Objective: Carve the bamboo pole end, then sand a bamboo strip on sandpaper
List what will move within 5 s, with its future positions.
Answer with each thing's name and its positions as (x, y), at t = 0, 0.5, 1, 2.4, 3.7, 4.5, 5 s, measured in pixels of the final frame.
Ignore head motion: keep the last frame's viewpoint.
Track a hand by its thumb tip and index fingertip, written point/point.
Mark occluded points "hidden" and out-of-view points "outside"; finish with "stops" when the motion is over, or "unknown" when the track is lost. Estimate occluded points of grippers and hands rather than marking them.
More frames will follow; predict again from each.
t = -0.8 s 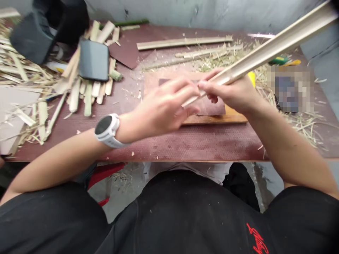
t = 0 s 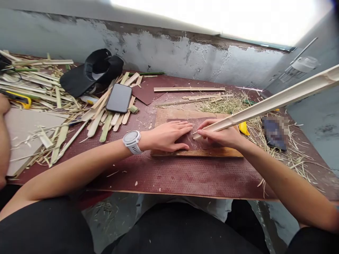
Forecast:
long split bamboo strip: (270, 104) (266, 106) (272, 115) (275, 130) (261, 176) (264, 168) (272, 155)
left hand: (188, 149)/(193, 129) (197, 150)/(195, 129) stops
right hand: (198, 132)/(199, 133) (200, 132)/(199, 132) (203, 131)/(202, 132) (208, 134)/(210, 131) (214, 141)/(202, 139) (208, 143)/(200, 143) (209, 139)/(202, 138)

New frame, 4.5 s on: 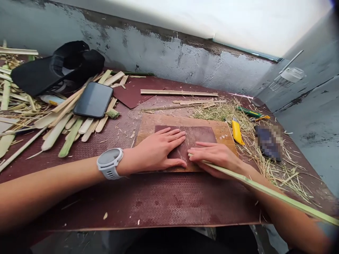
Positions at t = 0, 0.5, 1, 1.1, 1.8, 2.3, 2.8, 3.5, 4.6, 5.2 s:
long split bamboo strip: (268, 190) (276, 174) (268, 161) (263, 173) (268, 164) (274, 170) (274, 185) (273, 184) (267, 179) (268, 177)
right hand: (201, 155)/(192, 155) (202, 150)/(195, 149) (203, 148)/(196, 145) (203, 151)/(195, 149) (207, 147)/(199, 144) (205, 150)/(198, 149) (206, 153)/(198, 154) (207, 151)/(199, 152) (206, 150)/(197, 149) (206, 149)/(200, 148)

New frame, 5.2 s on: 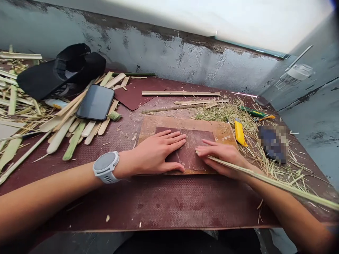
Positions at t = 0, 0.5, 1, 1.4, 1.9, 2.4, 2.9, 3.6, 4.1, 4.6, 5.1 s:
long split bamboo strip: (273, 182) (278, 143) (277, 117) (269, 120) (269, 159) (267, 138) (264, 139) (266, 128) (272, 135) (268, 166) (269, 175)
right hand: (208, 152)/(201, 150) (208, 149)/(209, 148) (210, 135)/(209, 133) (208, 143)/(210, 137) (212, 155)/(212, 152) (215, 141)/(215, 137) (208, 145)/(211, 142) (206, 145)/(210, 144) (211, 141)/(215, 141) (210, 152)/(211, 151) (208, 155)/(210, 158)

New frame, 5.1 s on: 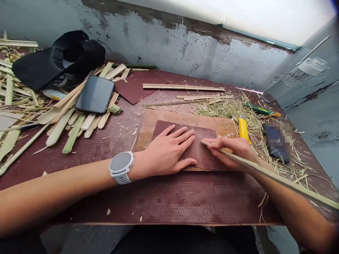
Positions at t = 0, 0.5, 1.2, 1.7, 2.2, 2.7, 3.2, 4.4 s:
long split bamboo strip: (275, 176) (276, 168) (277, 156) (292, 145) (216, 118) (197, 113) (189, 109) (207, 105)
left hand: (197, 163)/(196, 138) (197, 163)/(195, 138) (196, 164)/(195, 138) (202, 164)/(202, 146) (156, 84)/(151, 90) (141, 76)/(135, 88) (131, 78)/(129, 82) (147, 80)/(142, 92)

